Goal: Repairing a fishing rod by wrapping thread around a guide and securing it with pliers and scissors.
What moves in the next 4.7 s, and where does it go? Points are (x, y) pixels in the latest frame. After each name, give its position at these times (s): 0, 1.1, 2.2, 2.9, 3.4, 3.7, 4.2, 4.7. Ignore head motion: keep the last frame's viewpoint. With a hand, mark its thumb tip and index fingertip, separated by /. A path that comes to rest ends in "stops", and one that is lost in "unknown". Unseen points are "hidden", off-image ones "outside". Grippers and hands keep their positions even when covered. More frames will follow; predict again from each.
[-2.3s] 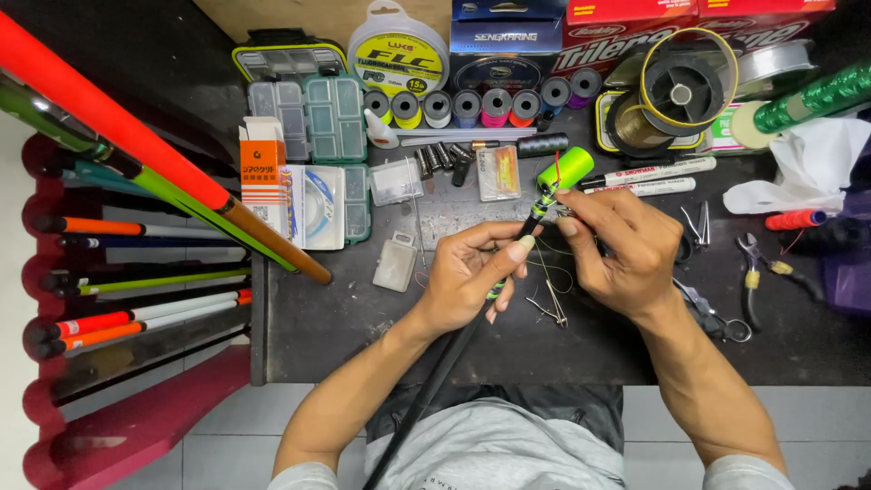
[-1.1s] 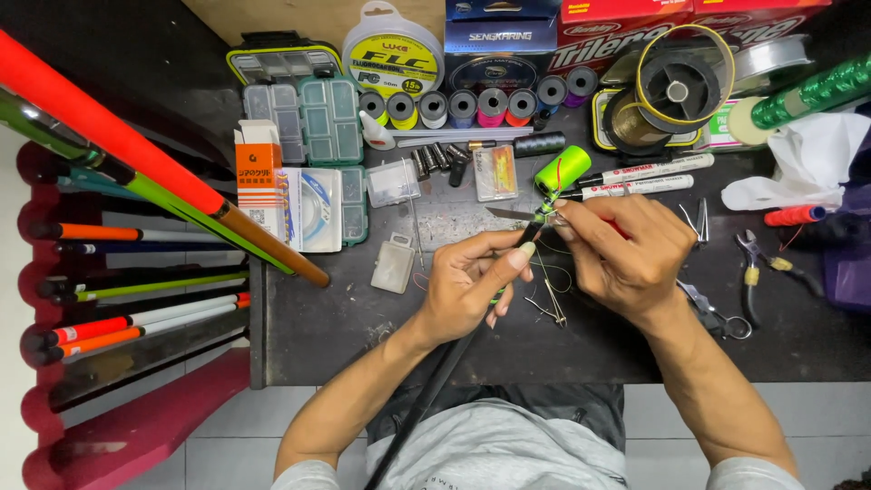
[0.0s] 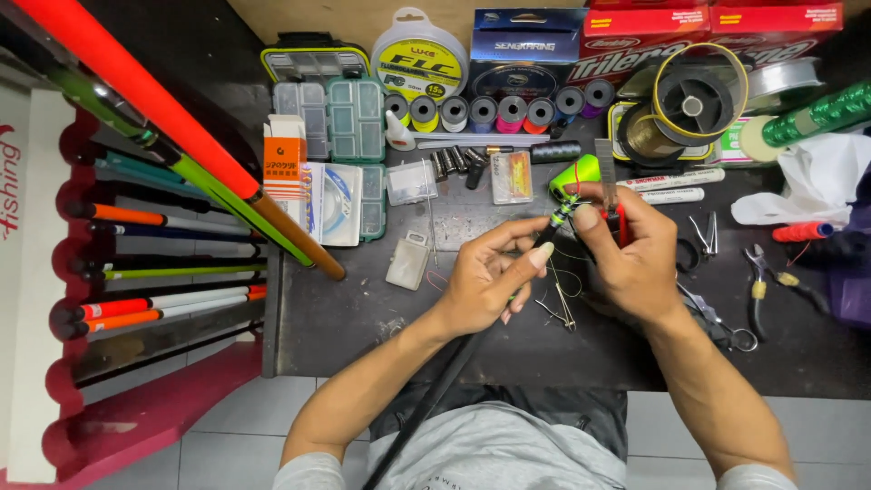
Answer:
red utility knife: (618, 218) (602, 219) (581, 219) (579, 217) (578, 219) (579, 215) (579, 220) (627, 216)
left hand: (540, 255)/(550, 222) (531, 243)/(539, 237) (533, 249)/(542, 223) (535, 249)/(544, 222) (533, 251)/(542, 226) (535, 250)/(537, 221) (536, 252)/(543, 228) (537, 249)/(543, 220)
right hand: (581, 204)/(573, 183) (568, 202)/(554, 193) (566, 215)/(559, 199) (570, 214)/(565, 202) (568, 217)/(565, 206) (565, 216)/(563, 205) (568, 220)/(561, 207) (600, 205)/(585, 189)

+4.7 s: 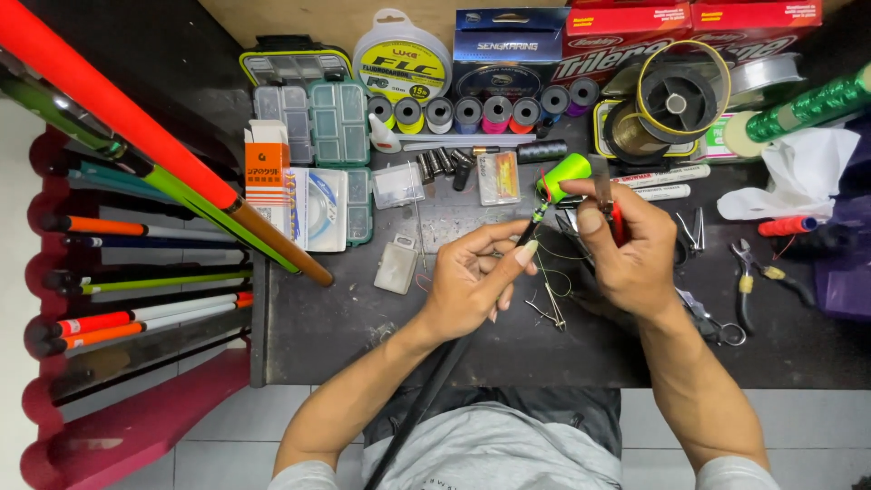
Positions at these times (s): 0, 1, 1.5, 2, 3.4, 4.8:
red utility knife: (614, 218) (602, 230) (598, 231) (576, 224) (572, 226) (588, 220)
left hand: (524, 253)/(530, 223) (526, 247)/(542, 241) (526, 249)/(542, 244) (516, 241)/(532, 236) (519, 243)/(533, 237) (519, 249)/(527, 231)
right hand: (586, 207)/(571, 191) (556, 217)/(553, 219) (560, 224)/(553, 204) (563, 222)/(555, 202) (555, 219)/(549, 202) (556, 218)/(551, 207)

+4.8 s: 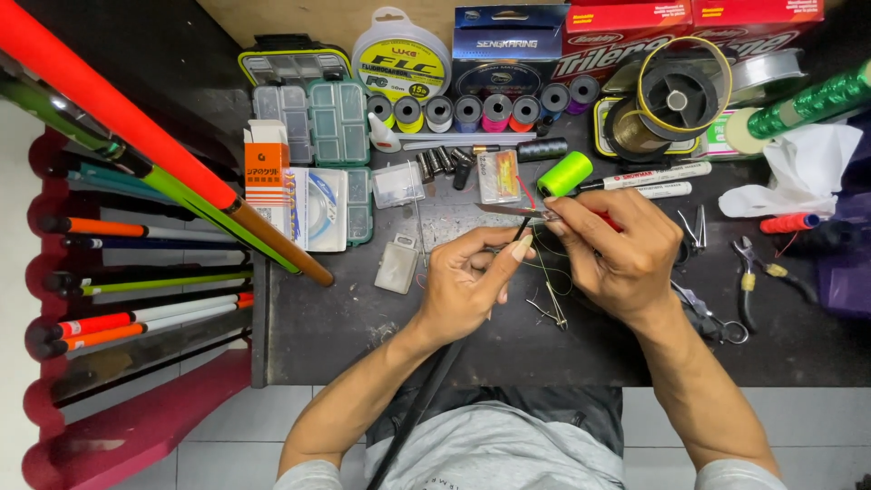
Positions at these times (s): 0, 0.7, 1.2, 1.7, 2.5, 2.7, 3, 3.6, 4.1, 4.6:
black telescopic fishing rod with green bands: (449, 354) (451, 354) (445, 364) (440, 371) (430, 380) (429, 384) (428, 387) (425, 396) (429, 391) (429, 387)
red utility knife: (588, 219) (600, 202) (618, 212) (606, 208) (623, 261) (634, 256) (638, 258) (669, 246) (669, 243) (676, 258)
left hand: (519, 248)/(527, 230) (522, 247)/(526, 225) (498, 228)/(526, 228) (492, 231)/(523, 232) (473, 220)/(507, 222) (470, 217)/(504, 219) (467, 215)/(503, 216) (465, 217)/(511, 226) (469, 217)/(514, 228) (468, 213)/(510, 219)
right hand: (555, 217)/(551, 206) (589, 196)/(573, 166) (619, 168)/(597, 157) (598, 208)/(609, 148) (629, 274)/(615, 250) (634, 281)/(626, 247) (634, 297)/(649, 237) (663, 269)/(672, 225) (661, 256)/(680, 220) (477, 344)/(467, 336)

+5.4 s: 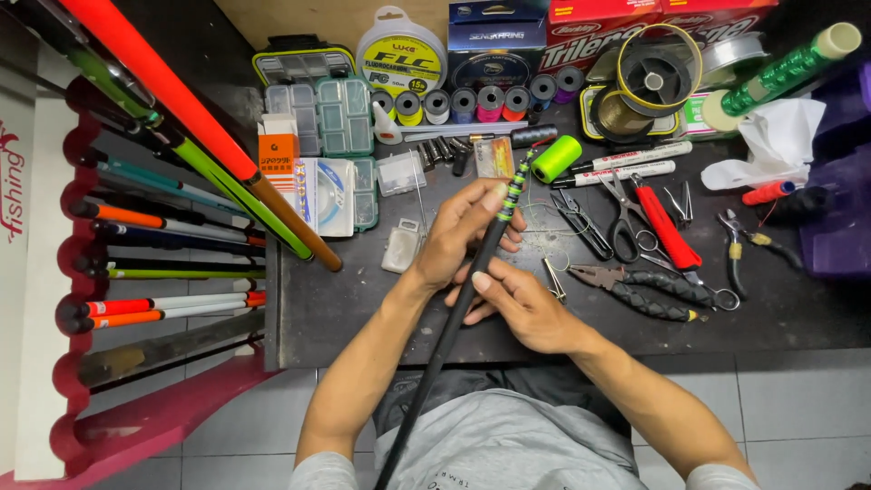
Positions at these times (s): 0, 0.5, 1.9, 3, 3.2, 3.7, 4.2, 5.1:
black telescopic fishing rod with green bands: (453, 324) (462, 307) (487, 293) (484, 298) (483, 299) (484, 302) (475, 309) (464, 313)
left hand: (496, 193)/(520, 184) (515, 218)/(519, 184) (535, 237)/(543, 184) (528, 246)/(548, 177) (528, 251)/(548, 185) (528, 254)/(549, 190) (522, 248)/(538, 176) (515, 221)/(538, 173)
right hand: (474, 276)/(452, 281) (540, 226)/(534, 225) (570, 177)/(549, 172) (574, 172)/(545, 165) (571, 180)/(547, 173) (578, 177)/(562, 180) (602, 149)/(549, 166) (467, 289)/(463, 318)

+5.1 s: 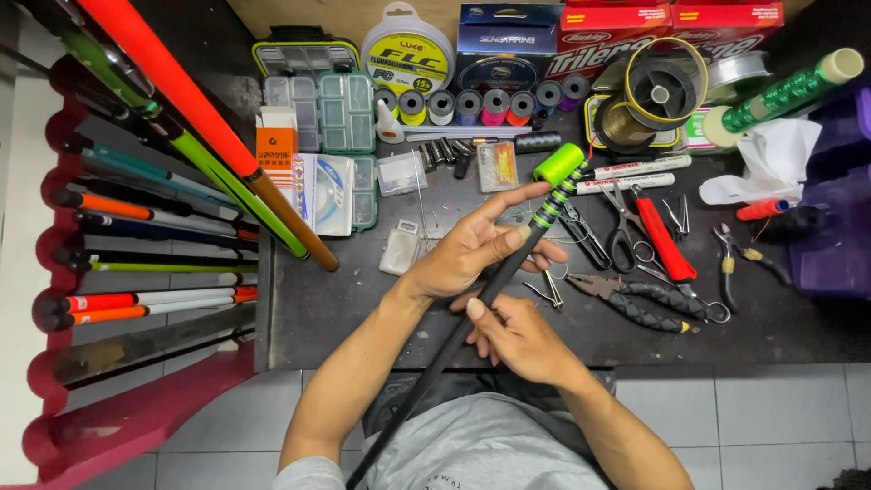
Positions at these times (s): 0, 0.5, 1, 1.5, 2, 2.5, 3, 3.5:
black telescopic fishing rod with green bands: (467, 323) (481, 329) (502, 335) (506, 343) (524, 343) (518, 340) (508, 337) (511, 326)
left hand: (525, 232)/(547, 183) (531, 230)/(552, 204) (527, 223)/(543, 211) (534, 226)/(549, 212) (503, 311)/(513, 283) (463, 418)/(461, 375) (462, 397)/(460, 376) (457, 402)/(449, 396)
right hand: (470, 298)/(463, 326) (492, 291)/(472, 324) (524, 293)/(490, 320) (528, 308)/(487, 335) (561, 301)/(512, 329) (576, 285)/(529, 312) (563, 283)/(519, 308) (544, 292)/(508, 313)

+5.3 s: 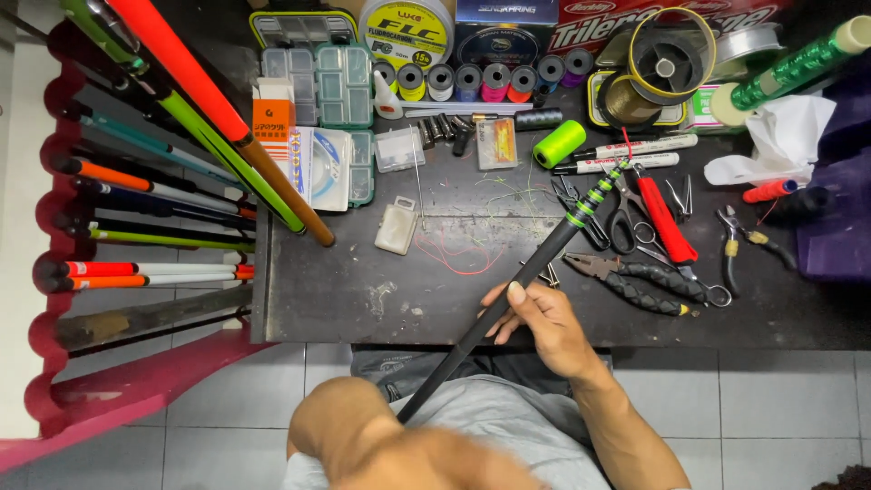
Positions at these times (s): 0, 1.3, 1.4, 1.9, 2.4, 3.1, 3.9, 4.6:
black telescopic fishing rod with green bands: (490, 316) (513, 282) (518, 279) (523, 279) (524, 286) (450, 385) (392, 371) (397, 378)
left hand: (504, 463)/(528, 451) (567, 261)/(577, 202) (570, 267)/(580, 208) (571, 270)/(582, 210) (571, 279)/(588, 223) (466, 381)/(469, 354) (362, 424)/(354, 422) (364, 443)/(357, 434)
right hand: (512, 289)/(485, 302) (615, 230)/(586, 223) (635, 213)/(603, 205) (611, 206)/(595, 207) (619, 204)/(599, 206) (689, 205)/(652, 193) (507, 255)/(517, 241) (483, 254)/(487, 239)

